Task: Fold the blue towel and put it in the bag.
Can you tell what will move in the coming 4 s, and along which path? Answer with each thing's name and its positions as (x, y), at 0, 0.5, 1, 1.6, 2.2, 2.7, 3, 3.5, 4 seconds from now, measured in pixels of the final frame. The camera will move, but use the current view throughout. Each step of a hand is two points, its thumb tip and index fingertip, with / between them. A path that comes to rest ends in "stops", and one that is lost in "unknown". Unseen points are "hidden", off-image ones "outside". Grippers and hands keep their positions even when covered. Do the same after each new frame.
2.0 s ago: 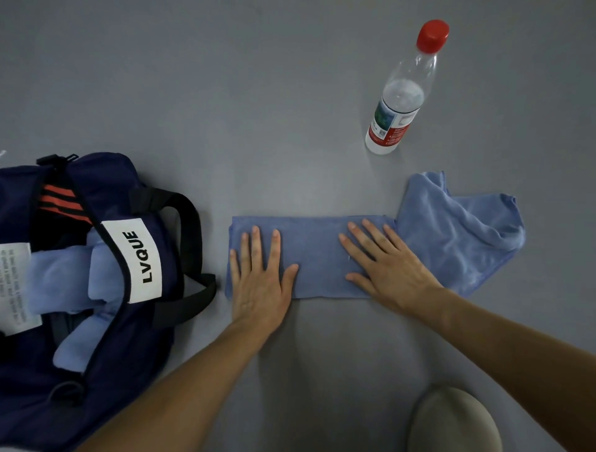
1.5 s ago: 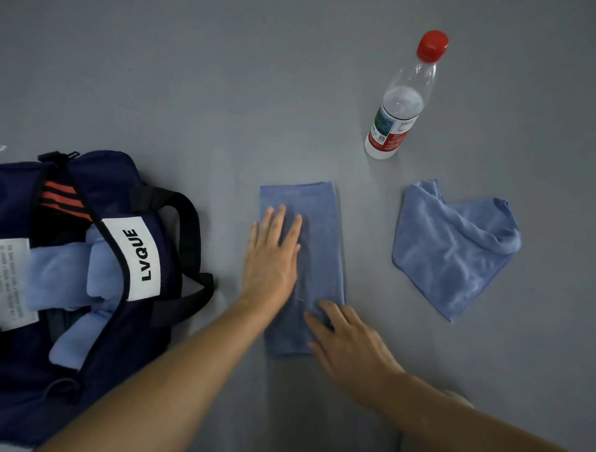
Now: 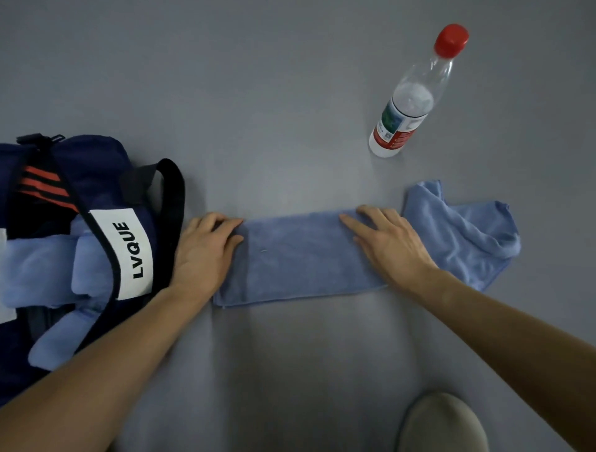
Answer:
blue towel: (303, 257) (301, 254) (303, 287) (309, 278) (307, 275) (306, 251) (305, 249) (304, 248) (307, 260)
left hand: (234, 239)/(234, 222) (222, 231)/(227, 223) (248, 301)/(233, 284) (303, 250)/(309, 219) (318, 268)/(315, 236) (311, 286)/(304, 261) (309, 285)/(303, 252) (304, 305)/(305, 267) (304, 272)/(288, 239)
right hand: (362, 240)/(352, 218) (380, 232)/(372, 226) (364, 307)/(369, 306) (336, 332)/(322, 295) (331, 344)/(318, 326) (316, 280)/(333, 293) (320, 316)/(319, 271) (325, 306)/(318, 268) (322, 280)/(325, 243)

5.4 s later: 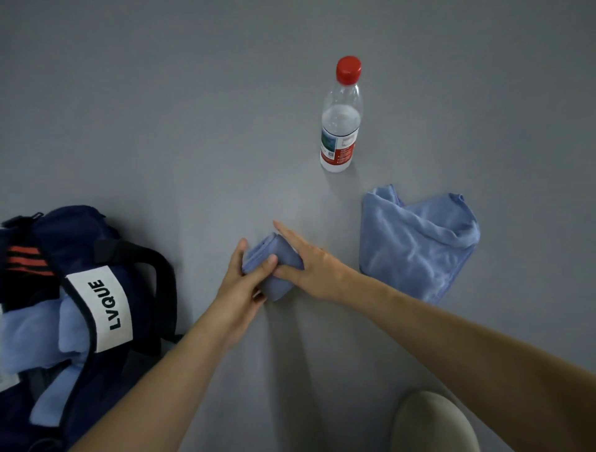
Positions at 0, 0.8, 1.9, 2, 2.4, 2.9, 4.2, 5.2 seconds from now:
blue towel: (273, 265) (19, 291) (48, 370) (49, 369) (66, 361) (32, 372) (10, 380) (10, 380)
navy duffel bag: (67, 326) (67, 326) (59, 346) (63, 345) (60, 349) (61, 352) (69, 330) (61, 329)
left hand: (281, 259)/(251, 238) (29, 283)/outside (39, 365)/(32, 343) (42, 359)/(32, 338) (56, 352)/(39, 331) (7, 356)/outside outside (122, 330)/(112, 254)
right hand: (274, 271)/(277, 224) (44, 321)/(25, 225) (108, 369)/(36, 318) (113, 370)/(40, 321) (110, 371)/(32, 322) (87, 358)/(52, 296) (114, 364)/(62, 313) (152, 309)/(139, 239)

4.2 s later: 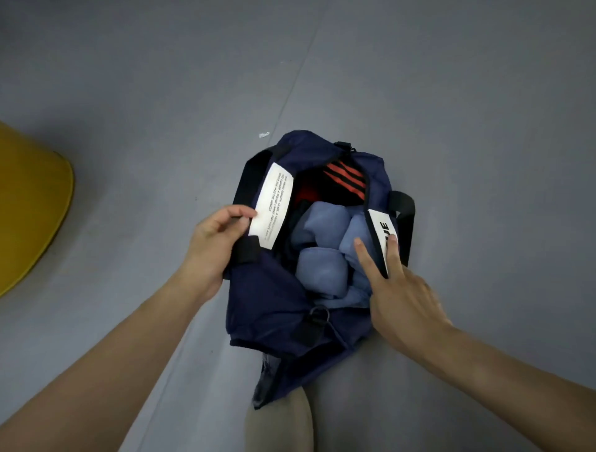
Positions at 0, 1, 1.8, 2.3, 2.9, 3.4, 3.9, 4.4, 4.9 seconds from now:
navy duffel bag: (312, 252) (299, 252) stops
left hand: (246, 218)/(257, 214) (529, 304)/(522, 232) outside unknown
right hand: (383, 306)/(365, 244) (539, 297)/(549, 231) outside unknown

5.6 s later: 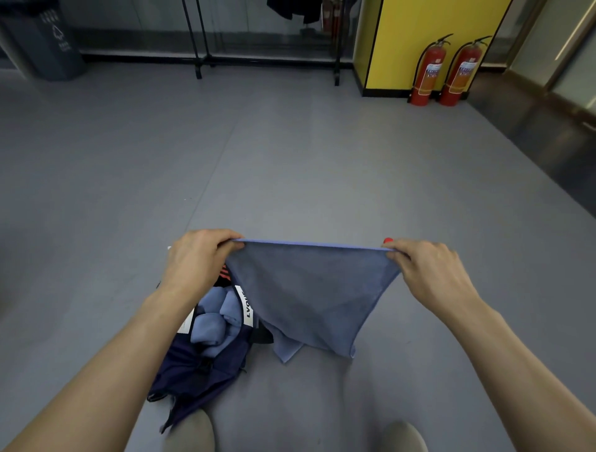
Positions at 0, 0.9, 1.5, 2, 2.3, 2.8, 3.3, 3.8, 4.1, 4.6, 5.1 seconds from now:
blue towel: (309, 294) (340, 155) (326, 284) (320, 341) (323, 328) (318, 318) (317, 312) (323, 346) (325, 367) (321, 384) (325, 366)
left hand: (237, 237)/(243, 239) (262, 112)/(267, 101) (277, 338)/(281, 331) (277, 429)/(274, 438) (308, 328)/(306, 321) (290, 258)/(293, 251) (287, 253)/(286, 251) (283, 277)/(285, 277) (277, 366)/(277, 365) (290, 430)/(282, 430) (315, 338)/(307, 316)
right hand: (397, 255)/(386, 258) (442, 98)/(428, 90) (382, 337)/(371, 331) (384, 448)/(385, 446) (344, 328)/(342, 322) (342, 268)/(341, 259) (346, 258)/(342, 254) (359, 288)/(355, 288) (379, 371)/(373, 367) (374, 431)/(376, 432) (341, 347)/(346, 328)

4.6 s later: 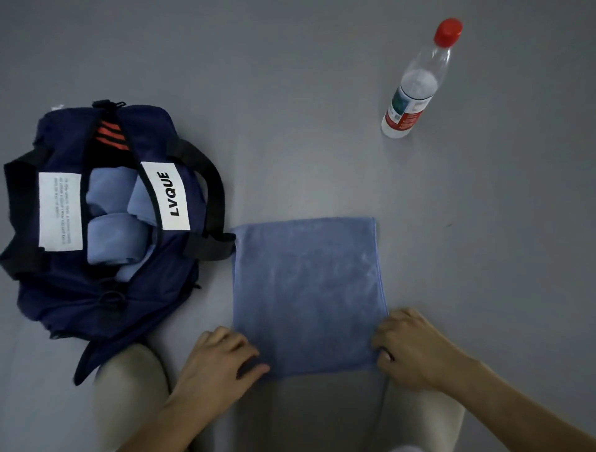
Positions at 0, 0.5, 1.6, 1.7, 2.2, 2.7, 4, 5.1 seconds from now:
blue towel: (309, 296) (316, 270) (315, 240) (316, 249) (313, 265) (317, 263) (309, 240) (319, 231)
left hand: (264, 364)/(255, 359) (299, 233)/(286, 201) (256, 185)/(254, 185) (249, 219)/(248, 219) (279, 282)/(277, 271) (308, 247)/(301, 219) (250, 226)/(252, 220) (326, 216)/(326, 189)
right hand: (386, 356)/(389, 356) (341, 242)/(348, 211) (398, 197)/(389, 196) (400, 234)/(391, 232) (351, 283)/(351, 269) (346, 251)/(348, 222) (370, 225)/(363, 224) (337, 294)/(334, 260)

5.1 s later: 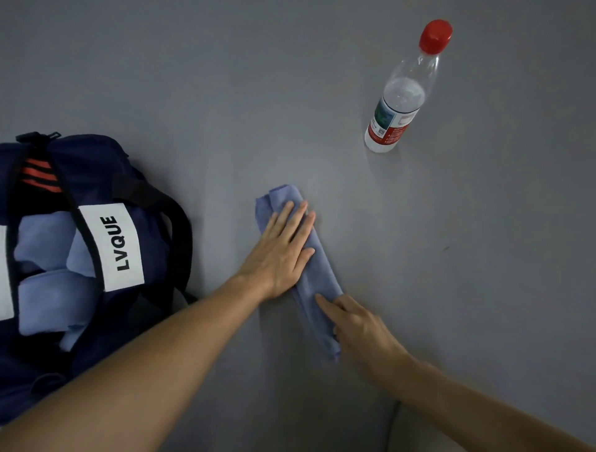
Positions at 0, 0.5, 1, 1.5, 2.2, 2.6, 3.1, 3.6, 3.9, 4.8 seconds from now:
blue towel: (303, 266) (302, 266) (297, 243) (295, 238) (295, 262) (292, 253) (288, 251) (291, 260) (179, 187) (10, 300)
navy duffel bag: (73, 272) (73, 272) (73, 272) (73, 272) (73, 272) (73, 272) (73, 272) (73, 272) (73, 272) (53, 282)
left hand: (309, 249)/(308, 216) (312, 254)/(310, 217) (307, 302)/(303, 275) (295, 268)/(295, 241) (296, 305)/(294, 289) (289, 261)/(281, 244) (296, 281)/(290, 266) (286, 258)/(287, 252) (181, 176)/(200, 177) (4, 298)/(8, 276)
right hand: (326, 338)/(321, 297) (341, 341)/(316, 311) (318, 288)/(333, 304) (313, 298)/(313, 256) (313, 303)/(318, 282) (307, 297)/(306, 255) (306, 280)/(302, 250) (291, 259)/(295, 250) (199, 172)/(199, 187) (102, 303)/(133, 233)

